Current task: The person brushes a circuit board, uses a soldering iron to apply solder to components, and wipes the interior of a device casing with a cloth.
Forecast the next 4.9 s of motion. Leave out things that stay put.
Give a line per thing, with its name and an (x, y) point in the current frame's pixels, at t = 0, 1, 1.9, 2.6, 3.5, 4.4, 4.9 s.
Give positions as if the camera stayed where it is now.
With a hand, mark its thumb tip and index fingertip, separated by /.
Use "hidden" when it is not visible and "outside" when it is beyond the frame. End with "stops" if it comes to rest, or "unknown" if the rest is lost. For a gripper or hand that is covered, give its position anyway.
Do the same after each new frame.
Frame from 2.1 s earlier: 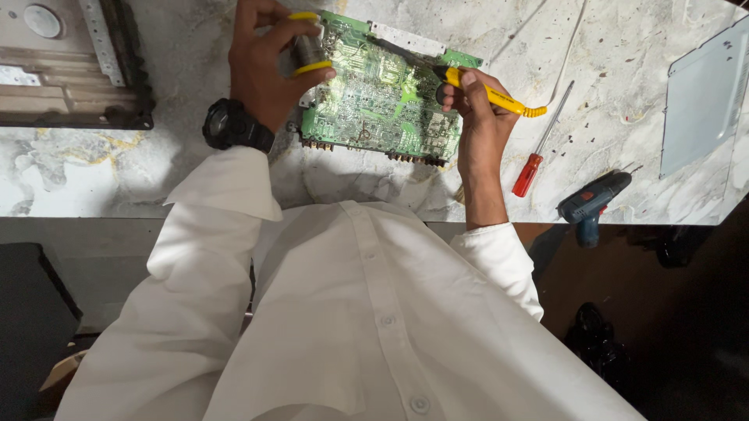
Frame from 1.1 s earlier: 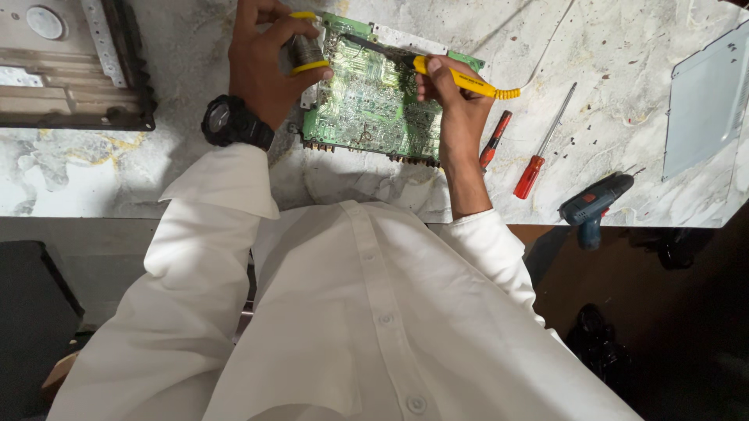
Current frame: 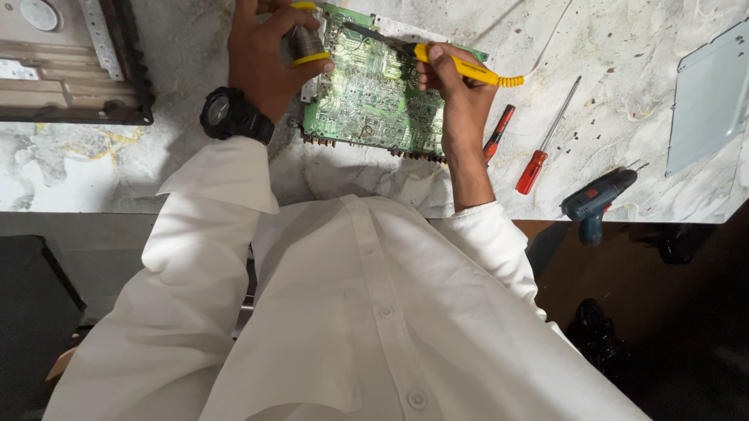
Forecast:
yellow spool of solder wire: (308, 34) (306, 33) (307, 35) (293, 23) (301, 18) (295, 34) (306, 25)
left hand: (327, 73)/(308, 30) (327, 71)/(307, 29) (327, 73)/(308, 32) (318, 64)/outside (327, 57)/outside (319, 62)/(304, 13) (332, 61)/(317, 4)
right hand: (437, 50)/(430, 45) (432, 49)/(426, 45) (432, 50)/(425, 47) (439, 45)/(430, 42) (436, 35)/(431, 31) (444, 59)/(436, 60) (437, 43)/(431, 40)

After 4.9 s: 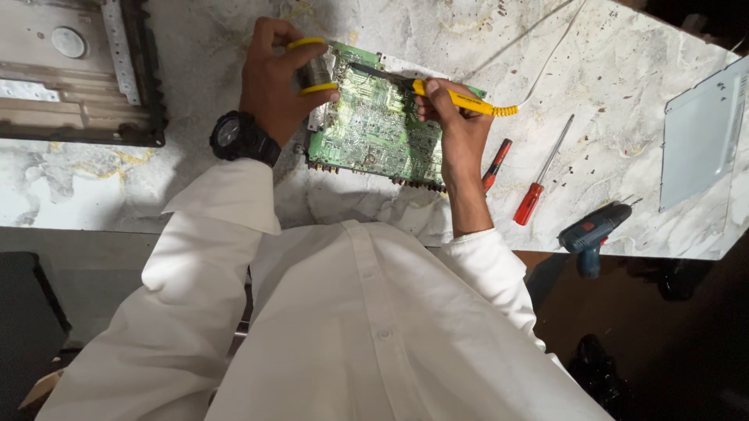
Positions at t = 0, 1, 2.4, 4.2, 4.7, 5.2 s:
yellow soldering iron: (429, 90) (429, 88) (429, 90) (495, 145) (440, 96) (458, 124)
yellow spool of solder wire: (312, 67) (308, 69) (309, 73) (296, 156) (297, 136) (297, 121)
left hand: (336, 99)/(323, 49) (332, 103)/(320, 51) (329, 108)/(327, 57) (289, 138)/(305, 127) (304, 4)/outside (306, 109)/(313, 97)
right hand: (434, 84)/(428, 81) (433, 82)/(427, 79) (435, 85)/(428, 81) (507, 146)/(494, 139) (453, 94)/(439, 89) (462, 123)/(452, 118)

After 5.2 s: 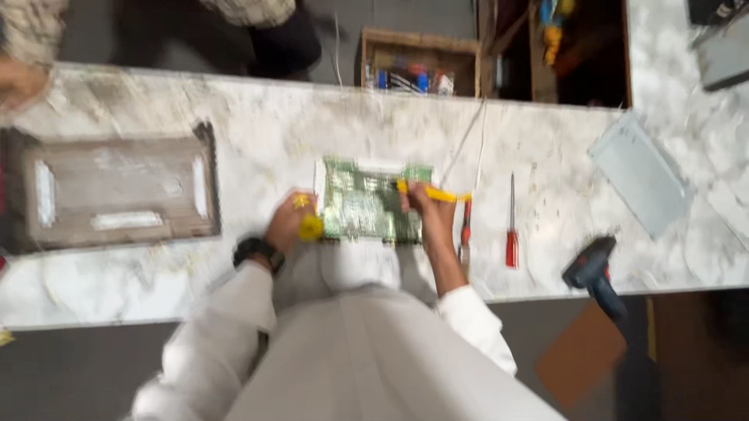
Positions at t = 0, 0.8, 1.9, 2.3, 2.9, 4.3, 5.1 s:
yellow soldering iron: (412, 188) (396, 186) (387, 185) (383, 186) (383, 186) (383, 186) (417, 170)
yellow spool of solder wire: (307, 218) (307, 179) (299, 172) (298, 173) (298, 174) (298, 176) (296, 190)
left hand: (311, 208)/(315, 200) (317, 179)/(312, 174) (319, 174)/(316, 173) (319, 175)/(315, 172) (318, 176)/(315, 173) (318, 177)/(314, 174) (304, 171)/(298, 173)
right hand: (413, 186)/(408, 186) (398, 183)/(396, 180) (388, 182)/(385, 180) (385, 183)/(382, 181) (384, 184)/(382, 181) (384, 183)/(382, 180) (425, 166)/(420, 169)

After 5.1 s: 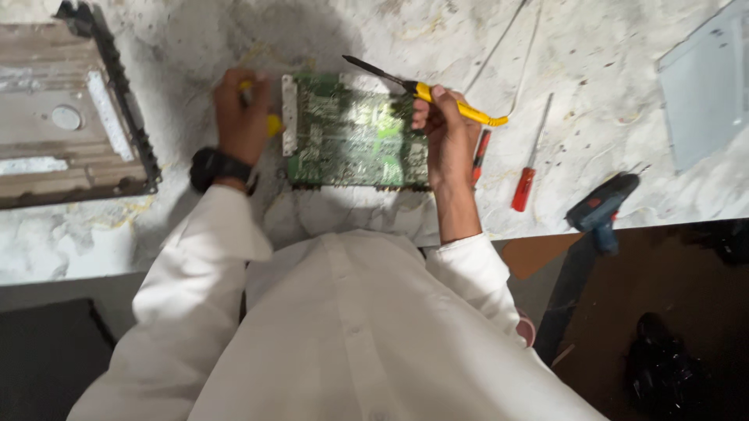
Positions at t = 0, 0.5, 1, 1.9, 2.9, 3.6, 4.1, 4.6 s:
yellow soldering iron: (427, 92) (477, 59) (510, 56) (508, 28) (478, 4) hidden hidden hidden
yellow spool of solder wire: (259, 106) (218, 75) (201, 56) (189, 43) stops
left hand: (266, 79)/(258, 81) (242, 69)/(228, 66) (225, 72)/(218, 34) (263, 114)/(230, 79) (214, 239)/(153, 199) (193, 228)/(132, 186) stops
right hand: (440, 90)/(431, 91) (502, 45)/(487, 60) (528, 39)/(525, 57) (533, 31)/(533, 28) (509, 2)/outside (587, 221)/(625, 199) (571, 224)/(597, 224) (578, 215)/(604, 213)

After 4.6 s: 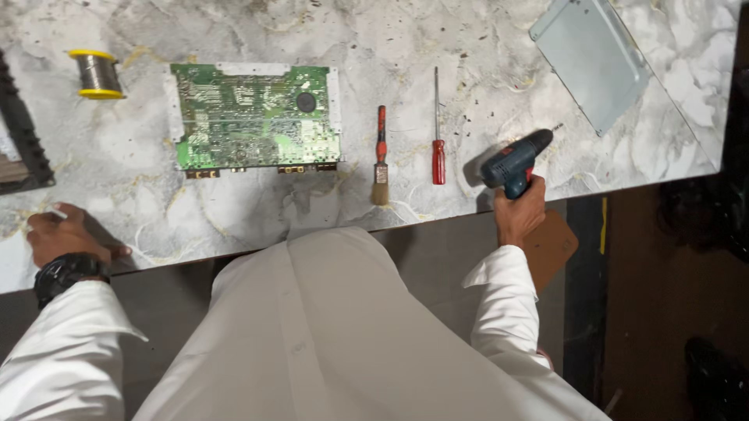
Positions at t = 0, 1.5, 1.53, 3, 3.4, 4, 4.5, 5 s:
blue cordless drill: (514, 164) outside stops
small brush with red and black handle: (380, 153) (382, 166) (375, 167) hidden hidden outside outside outside
left hand: (126, 251)/(58, 204) (134, 251)/(77, 216) (116, 252)/(60, 223) outside outside outside outside outside
right hand: (502, 186)/(525, 180) (382, 150)/(396, 158) (377, 152)/(391, 156) outside outside outside outside outside

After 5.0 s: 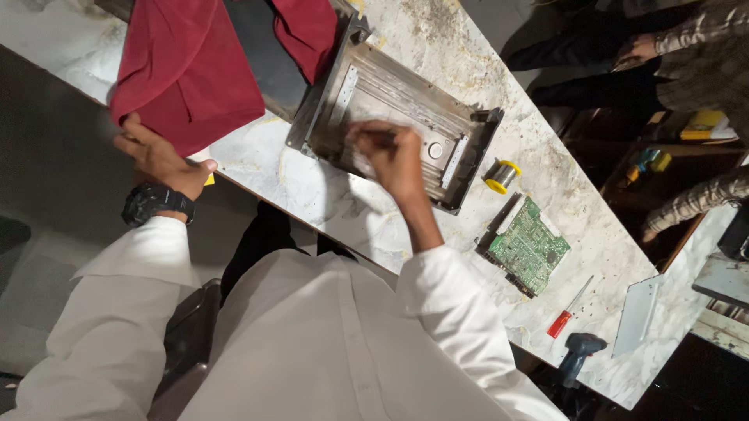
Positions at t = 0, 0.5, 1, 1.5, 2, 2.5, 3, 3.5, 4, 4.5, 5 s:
small brush with red and black handle: (366, 137) (415, 134) (363, 133) (347, 141) (344, 140) (375, 135) (424, 167) (461, 170) (417, 144) (365, 136) (389, 134)
right hand: (355, 134)/(348, 126) (411, 136)/(412, 126) (365, 134)/(360, 122) (342, 132)/(339, 127) (339, 150)/(334, 141) (365, 138)/(363, 131) (418, 158)/(419, 156) (456, 157)/(453, 159) (416, 143)/(419, 141) (364, 139)/(367, 132) (385, 136)/(374, 131)

